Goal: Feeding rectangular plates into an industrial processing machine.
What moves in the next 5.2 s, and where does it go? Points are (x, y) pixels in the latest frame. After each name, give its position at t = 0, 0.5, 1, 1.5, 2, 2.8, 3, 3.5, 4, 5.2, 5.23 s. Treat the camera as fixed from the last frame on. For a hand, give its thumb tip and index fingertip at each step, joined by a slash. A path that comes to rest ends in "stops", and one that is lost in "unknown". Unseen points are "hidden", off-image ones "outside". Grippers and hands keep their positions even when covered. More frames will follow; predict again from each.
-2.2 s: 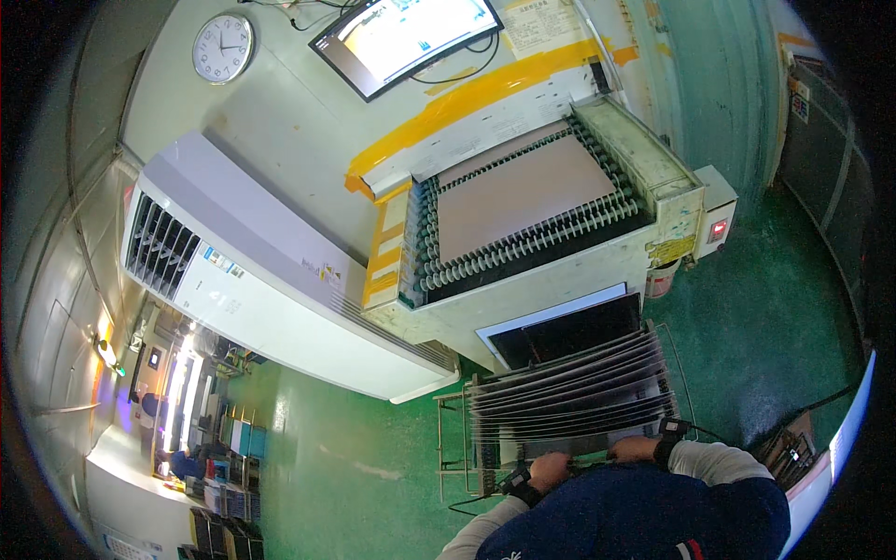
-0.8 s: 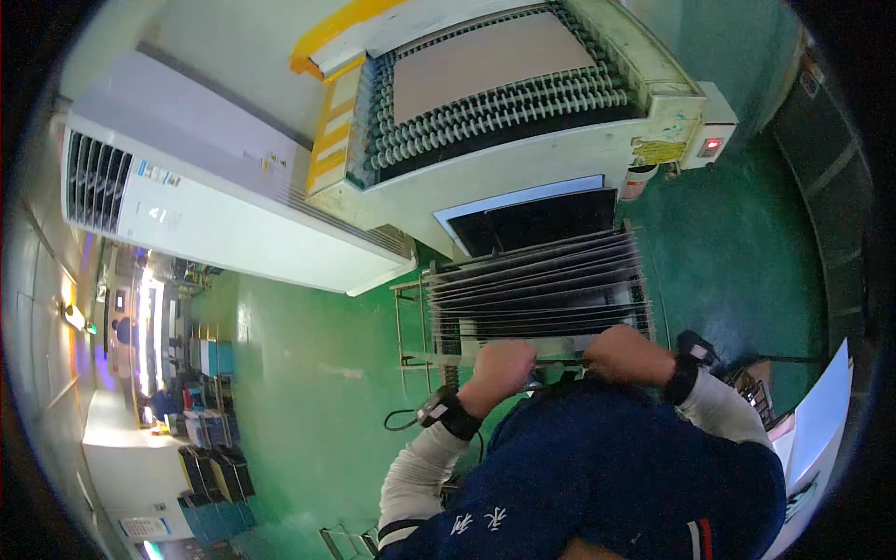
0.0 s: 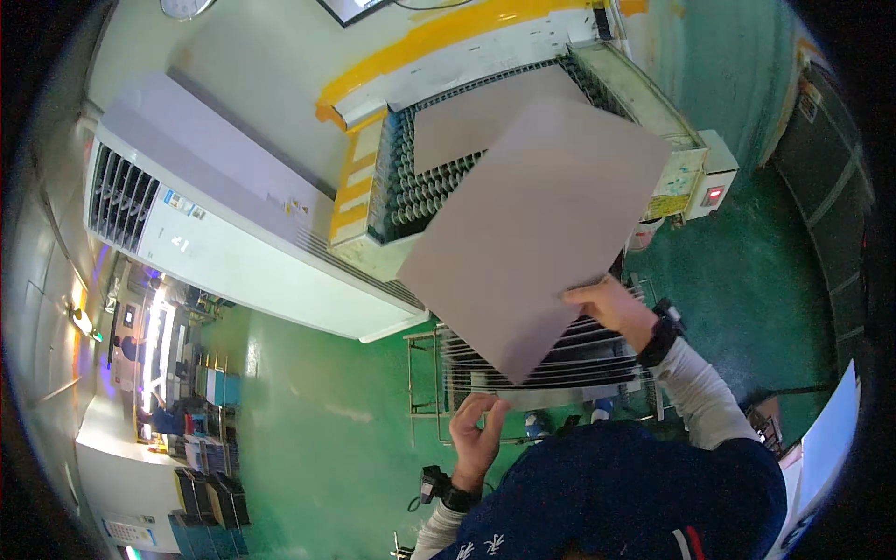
large copper plate: (532, 235) (536, 209) (547, 186) (547, 174) (580, 164) (575, 155) (576, 154) (599, 138) stops
left hand: (503, 405)/(502, 404) (468, 325)/(483, 316) (466, 273)/(474, 268) (456, 267)/(460, 263) (480, 257)/(491, 256) (480, 251)/(487, 251) (483, 248)/(489, 248) (532, 304)/(520, 305) (559, 377)/(541, 339) stops
right hand: (567, 294)/(560, 275) (494, 275)/(491, 277) (556, 299)/(552, 314) (719, 246)/(718, 248) (713, 228)/(716, 232) (706, 225)/(707, 227) (708, 226)/(708, 228) (708, 223)/(707, 227) stops

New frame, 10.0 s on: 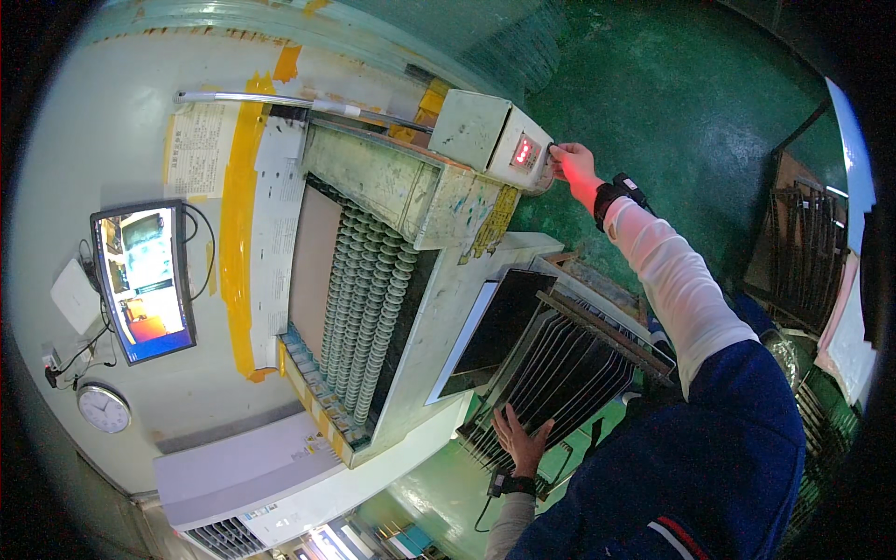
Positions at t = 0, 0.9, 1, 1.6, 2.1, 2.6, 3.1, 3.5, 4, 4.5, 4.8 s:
black copper-edged panel: (501, 326) (501, 326) (501, 326) (501, 326) (501, 326) (501, 326) (501, 326) (501, 326) (501, 326) (498, 335) (493, 348)
right hand: (551, 145)/(553, 150) (550, 145)/(554, 151) (550, 145)/(553, 150) (551, 145)/(554, 149) (550, 144)/(554, 148) (551, 156)/(549, 157) (546, 243)/(553, 245) (539, 268)/(544, 251) (528, 269)/(521, 241) (522, 288)/(522, 281) (509, 308)/(510, 307)

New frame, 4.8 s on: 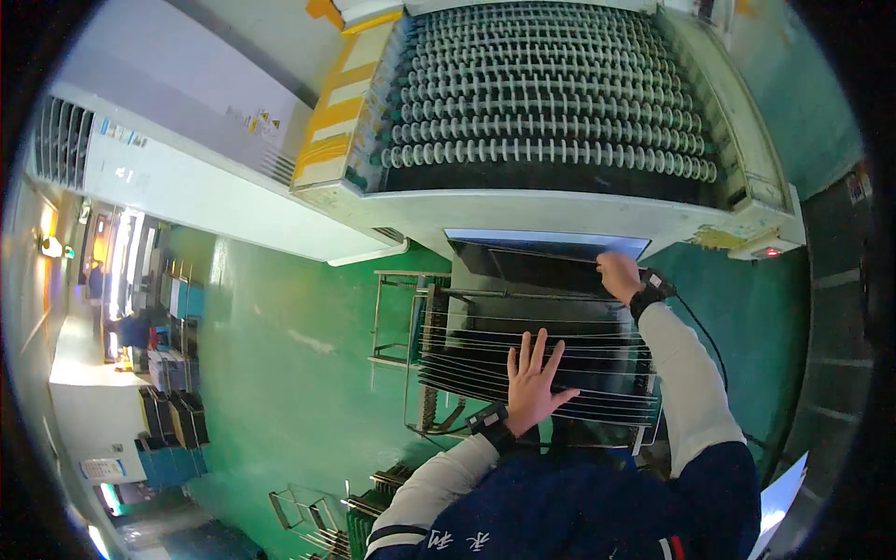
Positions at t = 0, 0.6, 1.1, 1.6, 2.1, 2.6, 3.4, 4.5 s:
black copper-edged panel: (549, 270) (530, 192) (535, 230) (501, 116) (493, 74) (489, 54) (472, 31) (472, 31)
black copper-edged panel: (511, 255) (426, 69) (591, 144) (642, 114) (618, 77) (603, 55) (600, 39) (600, 39)
left hand: (576, 390)/(563, 341) (562, 336)/(535, 299) (516, 313)/(516, 294) (469, 155)/(465, 150) (496, 140)/(475, 111) (487, 112)/(476, 90) (430, 334)/(422, 318) (450, 341)/(416, 331)
right hand: (603, 268)/(604, 269) (645, 229)/(647, 230) (648, 204)/(635, 211) (689, 148)/(693, 146) (627, 160)/(642, 132) (622, 135)/(636, 109) (611, 152)/(617, 128) (547, 319)/(549, 314)

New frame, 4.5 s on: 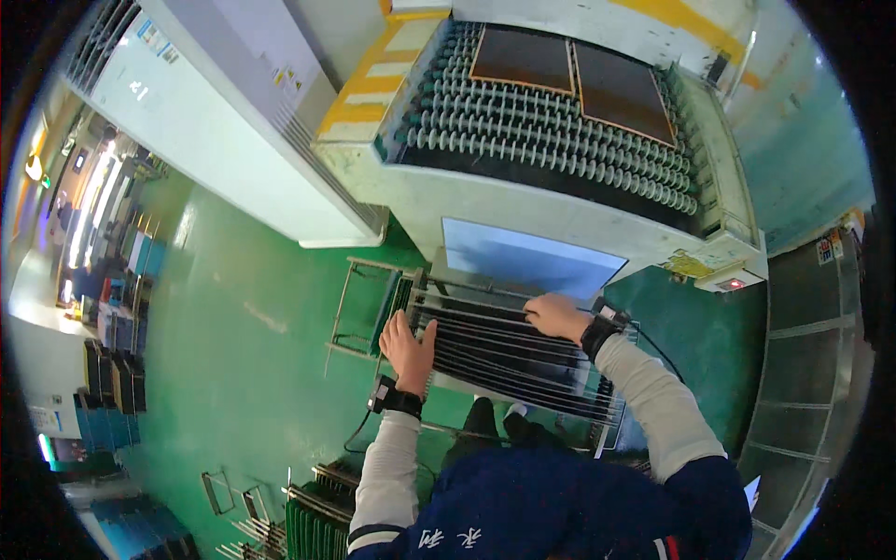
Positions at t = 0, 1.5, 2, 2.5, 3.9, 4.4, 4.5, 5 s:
large copper plate: (511, 311) (576, 169) (568, 155) (569, 140) (572, 61) stops
large copper plate: hidden hidden hidden hidden hidden (501, 323) (501, 322) (519, 285)
left hand: (432, 325)/(399, 311) (441, 314)/(404, 297) stops
right hand: (527, 317)/(529, 313) (600, 232)/(602, 225) (580, 218)/(572, 227) (585, 200)/(569, 211) (522, 329)/(534, 314) (523, 327)/(532, 327) (523, 326)/(534, 327) (580, 302)/(596, 300)

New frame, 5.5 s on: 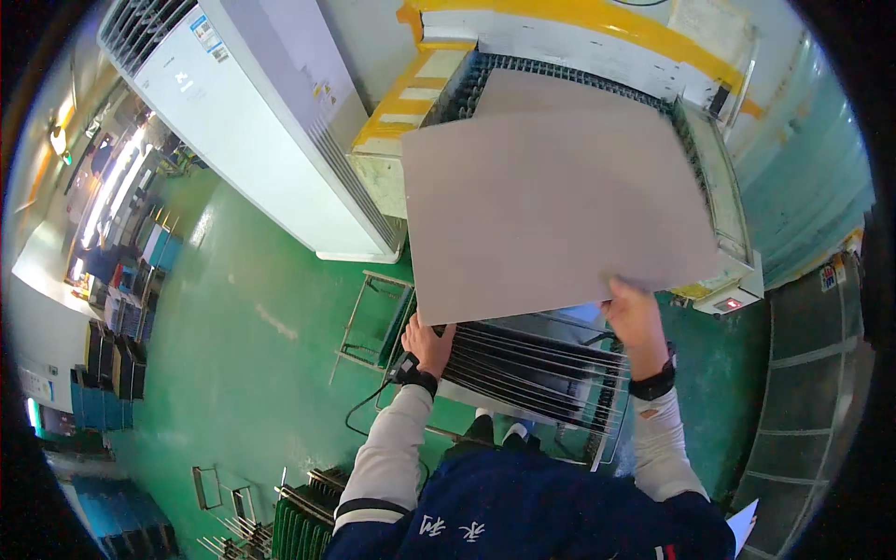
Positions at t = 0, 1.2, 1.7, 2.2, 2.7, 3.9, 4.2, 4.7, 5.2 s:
large copper plate: (553, 213) (578, 196) (575, 182) (572, 172) (562, 157) stops
large copper plate: hidden hidden hidden hidden hidden (524, 312) (497, 317) (562, 212) (566, 250)
right hand: (617, 280)/(613, 263) (587, 253)/(586, 251) (587, 238)/(586, 237) (587, 226)/(579, 234) (545, 278)/(547, 291) (545, 320)/(551, 317) (540, 329)/(554, 329) (648, 279)/(650, 286) (606, 311)/(605, 296)

